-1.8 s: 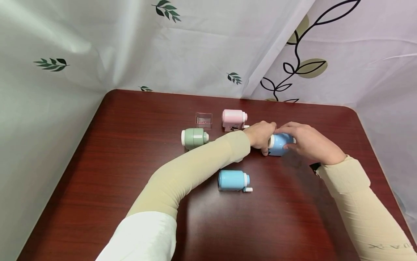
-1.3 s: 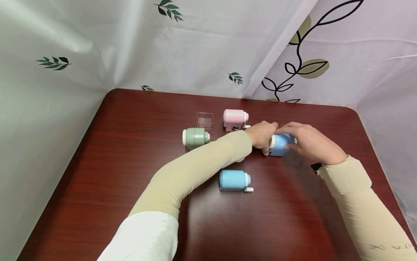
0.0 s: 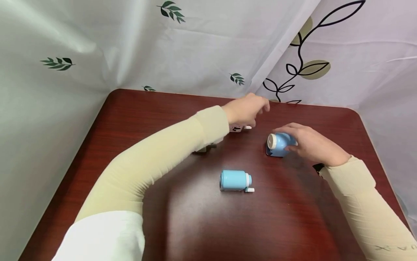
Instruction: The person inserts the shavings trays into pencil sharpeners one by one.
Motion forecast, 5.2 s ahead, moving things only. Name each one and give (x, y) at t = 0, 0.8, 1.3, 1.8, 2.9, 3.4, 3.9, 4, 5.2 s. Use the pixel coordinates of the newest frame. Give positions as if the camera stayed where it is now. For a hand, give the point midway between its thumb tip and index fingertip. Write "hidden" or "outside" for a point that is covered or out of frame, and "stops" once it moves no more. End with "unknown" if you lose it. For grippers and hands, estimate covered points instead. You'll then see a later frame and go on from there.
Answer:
clear plastic shavings tray: (207, 120) (207, 120) (207, 120) (207, 120) (207, 118) (209, 117) (212, 116) (214, 117) (219, 121)
pink pencil sharpener: (237, 128) (237, 128) (237, 128) (237, 128) (237, 119) (235, 119) (238, 120) stops
left hand: (259, 117) (208, 96) (194, 106) (195, 115) (199, 118) (200, 117) (204, 115) (205, 116) (212, 120)
right hand: (280, 141) (263, 120) (242, 112) (234, 112) (229, 113) (228, 115) (233, 114) stops

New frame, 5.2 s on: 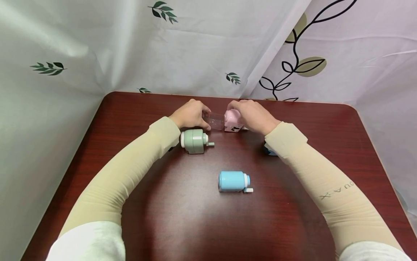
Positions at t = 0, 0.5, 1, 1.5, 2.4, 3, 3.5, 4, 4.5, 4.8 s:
left hand: (208, 121) (212, 121) (212, 121) (212, 121) (213, 123) (214, 123) (214, 123) (215, 123) stops

